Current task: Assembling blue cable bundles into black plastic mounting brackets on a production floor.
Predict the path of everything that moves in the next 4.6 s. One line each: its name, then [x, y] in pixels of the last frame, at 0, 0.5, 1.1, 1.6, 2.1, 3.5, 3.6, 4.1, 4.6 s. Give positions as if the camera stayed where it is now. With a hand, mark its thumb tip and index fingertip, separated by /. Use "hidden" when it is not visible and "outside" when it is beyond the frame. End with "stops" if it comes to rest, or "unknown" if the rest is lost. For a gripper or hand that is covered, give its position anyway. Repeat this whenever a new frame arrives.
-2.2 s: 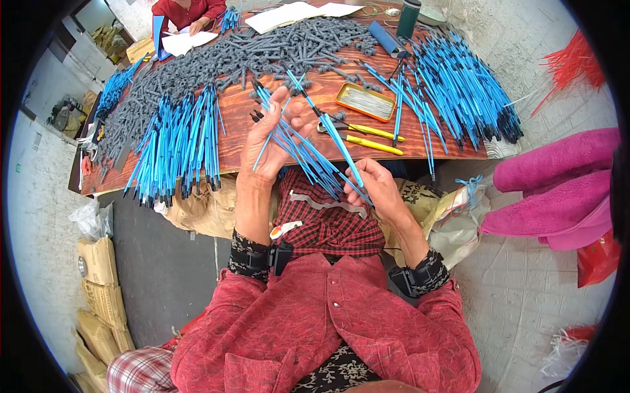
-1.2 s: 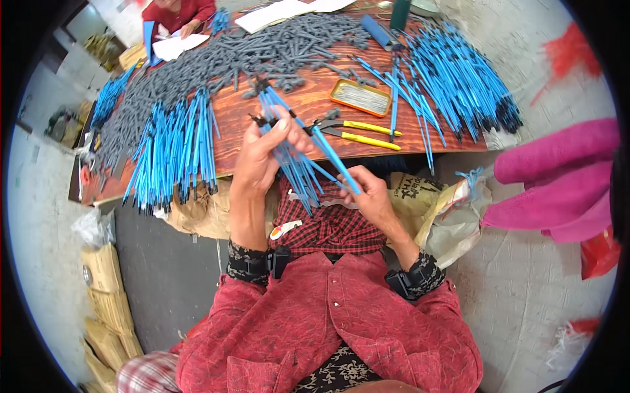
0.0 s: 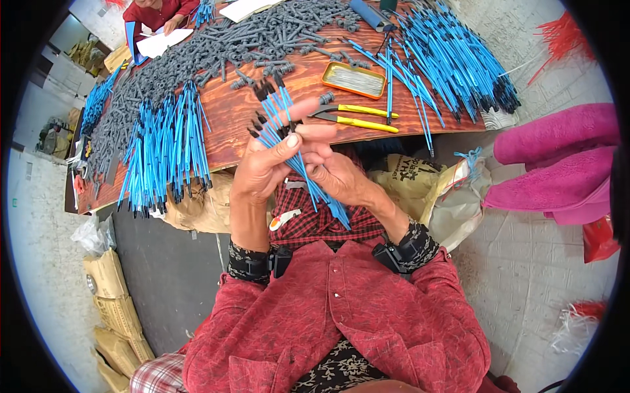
bundle of blue rods with black tips: [295, 157] [282, 156] [292, 154] [295, 135] [285, 137] [279, 146] [278, 148] [278, 172] [259, 125]
blue hinged rod with black joints: [417, 93] [417, 93] [426, 83] [335, 78] [315, 111] [291, 123] [290, 125] hidden hidden
left hand: [292, 139]/[312, 109] [261, 129]/[264, 104] [262, 121]/[263, 104] [272, 88]/[272, 74] [260, 92]/[263, 81] [255, 103]/[262, 85] [255, 101]/[263, 85] [279, 184]/[295, 177] [240, 103]/[240, 89]
right hand: [308, 171]/[298, 151] [313, 184]/[318, 165] [444, 104]/[444, 109] [390, 142]/[396, 138] [365, 155]/[371, 147] [342, 174]/[342, 175] [339, 175]/[341, 176] [328, 195]/[329, 124] [361, 134]/[362, 120]

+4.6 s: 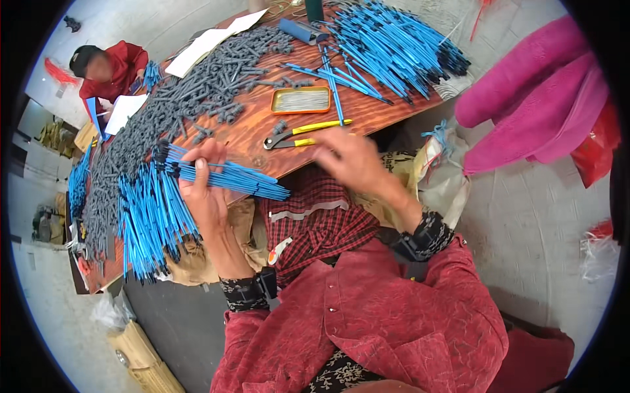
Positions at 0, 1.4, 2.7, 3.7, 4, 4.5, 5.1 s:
bundle of blue rods with black tips: [224, 174] [233, 170] [240, 175] [245, 180] [250, 183] [250, 200] [255, 180]
blue hinged rod with black joints: [332, 86] [263, 103] [251, 140] [255, 141] [261, 158] hidden hidden
left hand: [201, 159]/[198, 146] [216, 142]/[209, 133] [186, 157]/[199, 136] [216, 154]/[207, 135] [213, 157]/[208, 141] [249, 218]/[242, 206] [192, 173]/[252, 144]
right hand: [320, 153]/[317, 139] [335, 126]/[342, 127] [316, 166]/[320, 174] [321, 174]/[322, 175] [319, 180]/[319, 182] [296, 215]/[283, 144] [280, 218]/[277, 185]

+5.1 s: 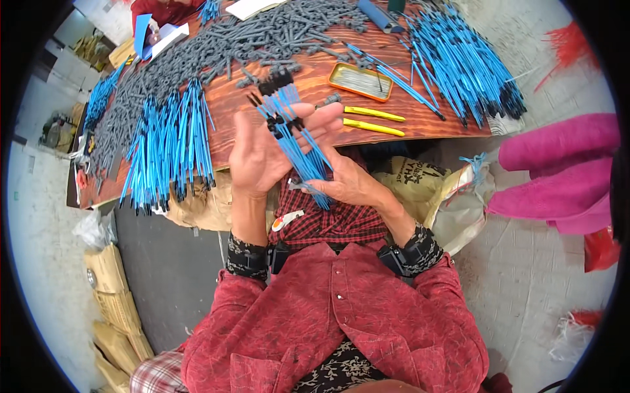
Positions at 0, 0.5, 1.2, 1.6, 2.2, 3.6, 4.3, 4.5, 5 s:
bundle of blue rods with black tips: [295, 142] [292, 146] [287, 148] [277, 135] [270, 132] [266, 129] [267, 132] [267, 133] [267, 140]
blue hinged rod with black joints: [398, 80] [398, 80] [398, 80] [395, 76] [392, 45] [301, 99] [295, 103] [296, 107] [293, 125]
left hand: [235, 114]/[310, 105] [292, 127]/[308, 117] [302, 159]/[305, 146] [269, 123]/[264, 109] [259, 115]/[255, 102] [240, 93]/[245, 90] [244, 94]/[245, 92] [250, 99]/[249, 91] [256, 115]/[258, 105]
right hand: [306, 188]/[311, 155] [305, 195]/[311, 153] [303, 191]/[283, 152] [432, 101]/[431, 99] [432, 100]/[426, 103] [371, 143]/[373, 133] [361, 154]/[361, 144] [357, 160]/[356, 154] [336, 180]/[338, 175]

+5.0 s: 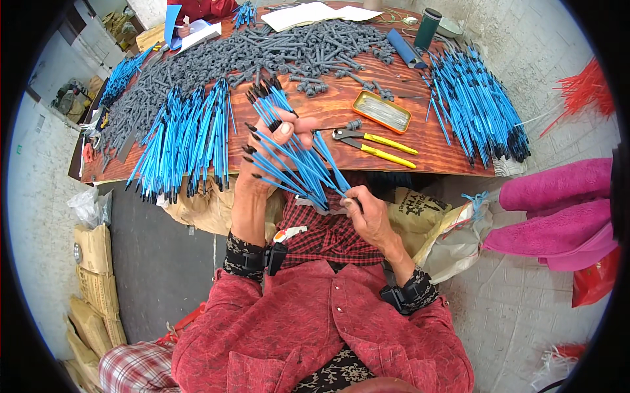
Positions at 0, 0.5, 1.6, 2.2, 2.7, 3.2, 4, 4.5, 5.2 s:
bundle of blue rods with black tips: [293, 152] [297, 160] [294, 161] [288, 165] [288, 164] [299, 146] [303, 147] [305, 148] [307, 143]
left hand: [287, 127]/[290, 117] [297, 136]/[308, 118] [272, 141]/[284, 125] [264, 156]/[270, 142] [278, 166]/[282, 152] [304, 130]/[311, 117] [320, 138]/[328, 134] [320, 132]/[330, 126] [316, 123]/[325, 122]
right hand: [348, 201]/[350, 197] [329, 210]/[332, 207] [321, 213]/[325, 207] [324, 198]/[328, 180] [315, 179]/[300, 165] [331, 162]/[327, 160] [313, 121]/[308, 105] [308, 114]/[308, 104] [306, 107]/[308, 102]

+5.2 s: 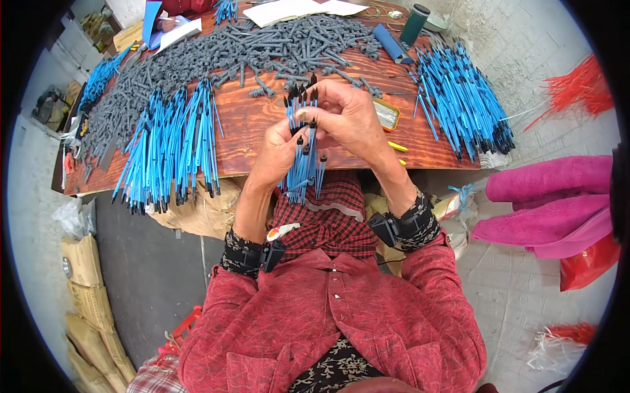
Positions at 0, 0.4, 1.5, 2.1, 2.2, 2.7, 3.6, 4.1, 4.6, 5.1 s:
bundle of blue rods with black tips: [302, 147] [310, 157] [295, 150] [292, 151] [293, 151] [293, 149] [295, 147] [293, 147] [295, 146] [292, 153]
blue hinged rod with black joints: hidden hidden [428, 97] [456, 96] [438, 113] [418, 103] [418, 87] [422, 87] [424, 67] [388, 75]
left hand: [310, 126]/[318, 124] [310, 130]/[315, 129] [292, 124]/[296, 118] [287, 123]/[290, 116] [287, 123]/[290, 116] [287, 121]/[291, 113] [292, 121]/[295, 114] [291, 122]/[294, 113] [294, 121]/[297, 112] [290, 121]/[291, 111]
right hand: [302, 112]/[303, 105] [309, 118]/[297, 100] [439, 110]/[440, 113] [450, 108]/[444, 105] [448, 113]/[444, 111] [454, 123]/[457, 122] [418, 111]/[418, 113] [422, 95]/[420, 100] [443, 102]/[420, 113] [424, 146]/[404, 154]

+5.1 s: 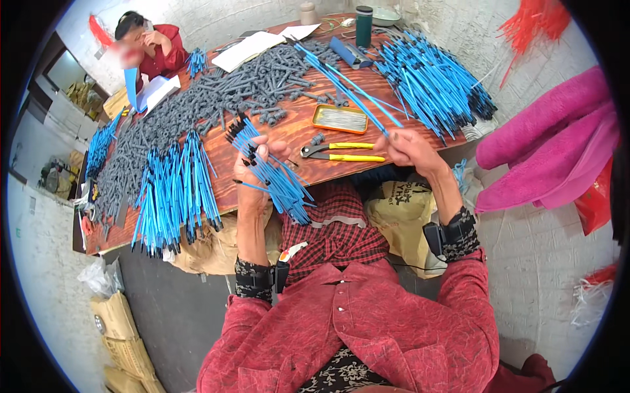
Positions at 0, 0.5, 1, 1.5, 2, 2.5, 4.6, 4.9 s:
bundle of blue rods with black tips: [273, 175] [272, 173] [273, 172] [278, 175] [278, 177] [279, 179] [287, 183] [290, 183]
blue hinged rod with black joints: [337, 82] [304, 139] [297, 151] [296, 145] [299, 146] [293, 154] hidden hidden
left hand: [263, 147]/[263, 139] [260, 145]/[266, 133] [255, 141]/[263, 142] [244, 144]/[266, 142] [268, 148]/[266, 137] [254, 157]/[252, 144] [296, 170]/[299, 162] [297, 168]/[300, 160]
right hand: [390, 135]/[376, 149] [358, 169]/[354, 168] [352, 174]/[348, 180] [339, 170]/[334, 173] [343, 171]/[344, 165] [335, 175]/[338, 174] [293, 157]/[281, 140] [293, 153]/[292, 145]

